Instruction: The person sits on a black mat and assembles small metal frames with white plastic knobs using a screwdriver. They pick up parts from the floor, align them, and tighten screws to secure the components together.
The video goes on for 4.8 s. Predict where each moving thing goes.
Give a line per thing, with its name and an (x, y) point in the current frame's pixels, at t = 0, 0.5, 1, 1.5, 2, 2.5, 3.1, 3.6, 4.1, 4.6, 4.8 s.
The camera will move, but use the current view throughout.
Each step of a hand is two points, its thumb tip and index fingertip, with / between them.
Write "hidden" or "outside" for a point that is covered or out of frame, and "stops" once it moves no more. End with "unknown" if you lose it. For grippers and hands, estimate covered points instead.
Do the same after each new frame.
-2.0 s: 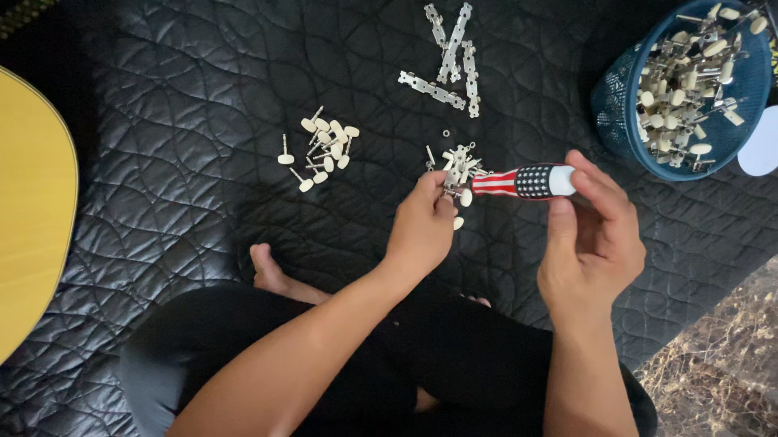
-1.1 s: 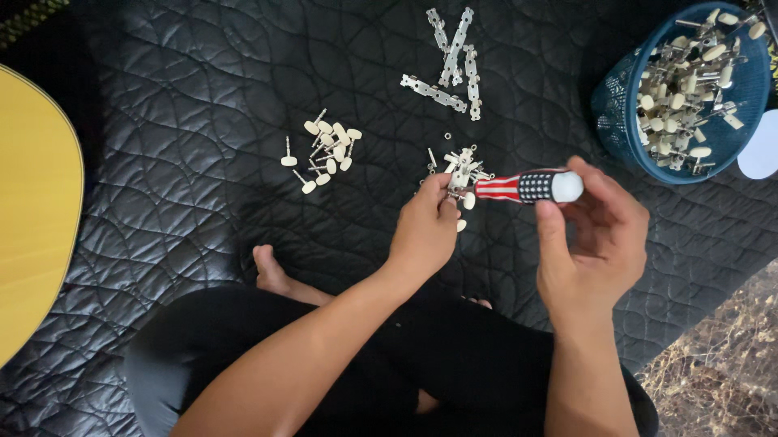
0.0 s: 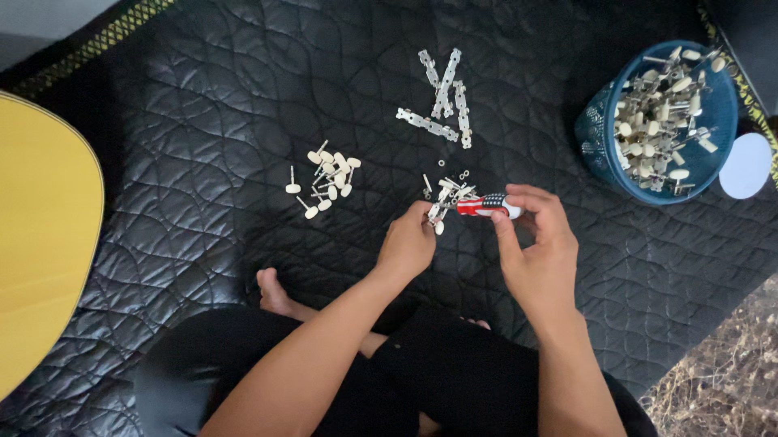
stars-and-stripes screwdriver: (485, 206) (496, 208) (542, 210) (547, 236) (527, 238) (507, 239) (515, 258) (522, 274) (546, 246) (548, 250) (549, 252)
perforated metal tuner plate: (438, 211) (440, 210) (453, 199) (467, 189) (472, 197) (476, 195) (497, 184) (506, 194) (474, 169) (471, 178) (470, 182)
tuning peg with white knob: (439, 227) (442, 231) (460, 219) (477, 212) (479, 218) (488, 218) (490, 208) (502, 217) (519, 214) (408, 227) (354, 191)
tuning peg with white knob: (441, 247) (434, 249) (453, 243) (469, 238) (466, 246) (466, 244) (478, 237) (478, 240) (458, 223) stops
left hand: (427, 225)/(436, 214) (430, 228)/(440, 215) (447, 220)/(459, 205) (461, 216)/(475, 198) (461, 214)/(470, 218) (458, 213)/(478, 202) (475, 207)/(478, 197) (483, 212)/(488, 215) (453, 193)/(461, 203) (454, 238)/(448, 230) (443, 218)/(432, 208)
right hand: (497, 211)/(510, 203) (508, 213)/(520, 206) (574, 221)/(593, 199) (509, 219)/(518, 197) (480, 225)/(473, 218) (476, 227)/(475, 214) (487, 216)/(492, 207) (504, 220)/(499, 213) (511, 214)/(518, 210) (397, 235)/(392, 224) (367, 221)/(363, 192)

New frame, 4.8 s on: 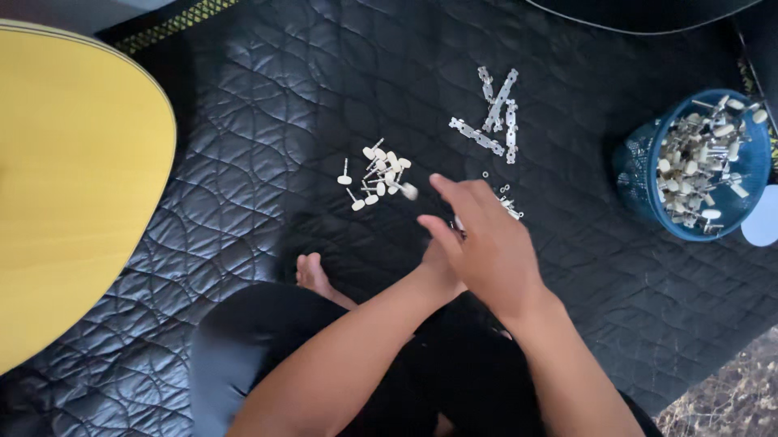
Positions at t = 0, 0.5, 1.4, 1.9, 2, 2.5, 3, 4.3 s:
stars-and-stripes screwdriver: (599, 270) (599, 274) (616, 254) (610, 248) (608, 248) (612, 251) (602, 252) (573, 249)
perforated metal tuner plate: (523, 195) (516, 202) (529, 188) (539, 192) (540, 192) (542, 192) (540, 195) (533, 219)
tuning peg with white knob: (406, 189) (304, 162) stops
tuning peg with white knob: (502, 237) (496, 241) (533, 224) (538, 230) (539, 231) (540, 231) (537, 234) hidden
left hand: (488, 226)/(476, 216) (498, 214)/(497, 222) (518, 228)/(526, 217) (524, 233)/(532, 214) (525, 234)/(535, 216) (527, 234)/(532, 215) (525, 236)/(526, 213) (525, 257)/(517, 244)
right hand: (436, 218)/(437, 191) (647, 248)/(645, 234) (656, 251)/(670, 256) (646, 249)/(658, 253) (645, 252)/(655, 253) (649, 252)/(660, 257) (626, 253)/(644, 259) (590, 247)/(592, 230)

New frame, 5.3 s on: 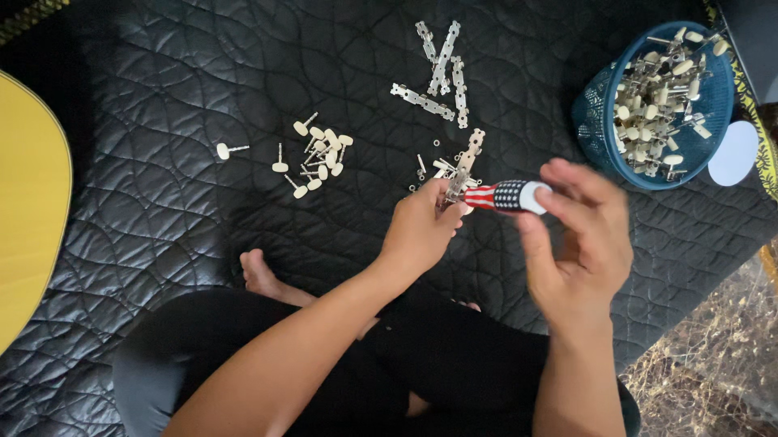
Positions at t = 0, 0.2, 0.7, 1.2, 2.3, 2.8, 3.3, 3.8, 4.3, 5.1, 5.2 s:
stars-and-stripes screwdriver: (501, 197) (499, 199) (501, 195) (499, 200) (483, 208) (458, 225) (487, 209) (502, 190) (498, 195) (499, 187) (498, 187)
perforated metal tuner plate: (464, 166) (459, 162) (462, 165) (461, 167) (450, 148) (439, 160) (443, 156) (457, 159) stops
left hand: (461, 206)/(463, 195) (457, 203)/(455, 190) (460, 205)/(460, 189) (458, 206)/(459, 196) (443, 194)/(440, 186) (425, 200)/(422, 184) (439, 197)/(430, 184) (456, 202)/(449, 191) stops
right hand: (526, 213)/(542, 195) (527, 205)/(534, 201) (529, 209)/(544, 185) (533, 211)/(525, 205) (489, 220)/(494, 193) (454, 234)/(457, 225) (477, 223)/(513, 191) (522, 203)/(545, 175) (516, 203)/(546, 184) (540, 197)/(552, 181) (530, 201)/(551, 184)

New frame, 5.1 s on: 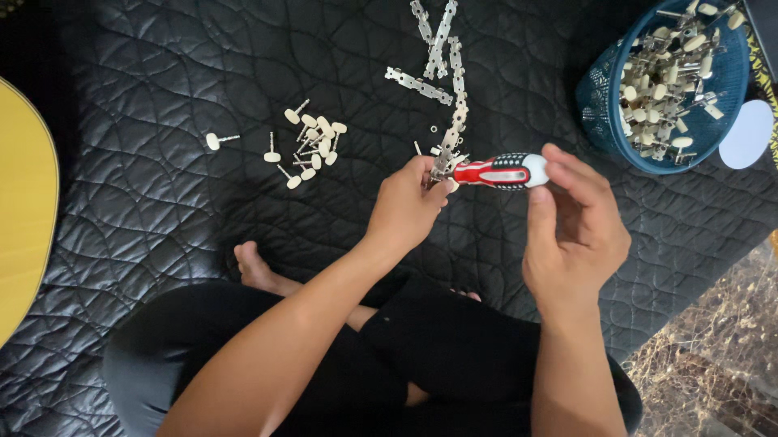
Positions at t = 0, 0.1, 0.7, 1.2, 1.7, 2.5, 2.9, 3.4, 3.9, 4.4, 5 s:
right hand: (538, 183)/(550, 166) (527, 187)/(549, 169) (522, 188)/(545, 168) (515, 191)/(538, 186) (533, 189)/(542, 169) (524, 190)/(547, 175) (521, 188)/(543, 183) (536, 186)/(554, 168) (523, 188)/(545, 182) (522, 188)/(564, 166) (522, 184)/(549, 177)

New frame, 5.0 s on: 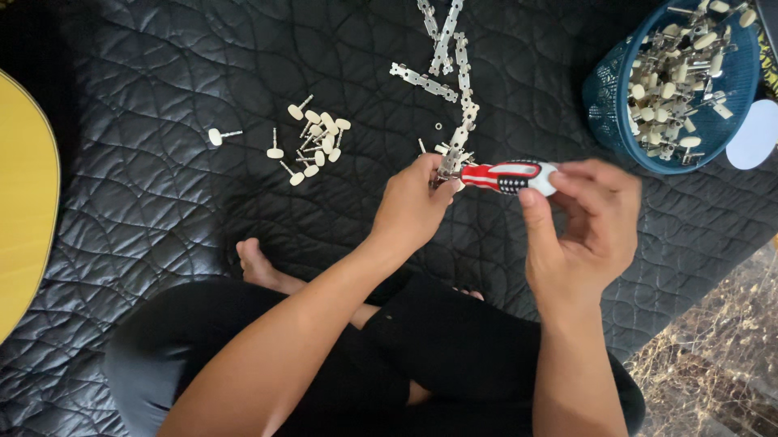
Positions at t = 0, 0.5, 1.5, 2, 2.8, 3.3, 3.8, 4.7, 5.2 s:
stars-and-stripes screwdriver: (504, 177) (505, 170) (500, 177) (508, 171) (515, 175) (509, 175) (508, 175) (495, 205) (499, 216)
tuning peg with white knob: (458, 185) (460, 183) (459, 185) (459, 184) (447, 182) (447, 182) (451, 188) (467, 183) (473, 194)
left hand: (453, 184)/(453, 177) (454, 183)/(452, 180) (452, 185)/(451, 175) (455, 184)/(452, 176) (445, 183)/(442, 176) (445, 182)/(442, 172) (447, 186)/(447, 180) (454, 169)/(465, 168) (464, 173)/(466, 188)
right hand: (530, 184)/(558, 177) (551, 187)/(566, 162) (527, 184)/(553, 177) (543, 184)/(562, 161) (540, 183)/(559, 163) (533, 181)/(551, 162) (533, 184)/(551, 162) (464, 189)/(469, 175) (466, 200)/(465, 190)

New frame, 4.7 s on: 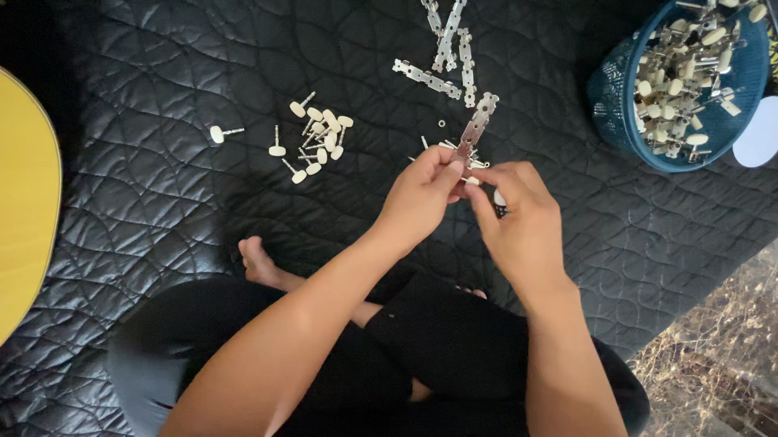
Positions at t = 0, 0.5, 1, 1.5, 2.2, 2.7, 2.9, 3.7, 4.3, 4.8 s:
stars-and-stripes screwdriver: (500, 202) (503, 212) (531, 230) (552, 225) (543, 225) (532, 229) (515, 229) (403, 183) (560, 238) hidden
perforated metal tuner plate: (474, 131) (476, 137) (474, 134) (460, 131) (419, 142) (442, 64) (449, 68) stops
tuning peg with white knob: (470, 180) (475, 191) (517, 164) (564, 152) (541, 157) (527, 162) (494, 172) (280, 134) stops
left hand: (458, 165)/(469, 164) (468, 168)/(470, 185) (456, 154)/(463, 183) (447, 151)/(448, 181) (423, 158)/(434, 163) (456, 155)/(427, 132) (450, 221)/(441, 206) (429, 243)/(425, 245) (382, 157)/(379, 161) (234, 128)/(205, 117)
right hand: (468, 185)/(474, 170) (470, 196)/(469, 186) (514, 170)/(517, 165) (564, 159)/(567, 156) (538, 162)/(543, 160) (521, 167)/(527, 163) (489, 181)/(498, 171) (374, 181)/(371, 148) (569, 218)/(563, 216) (569, 213)/(568, 204)

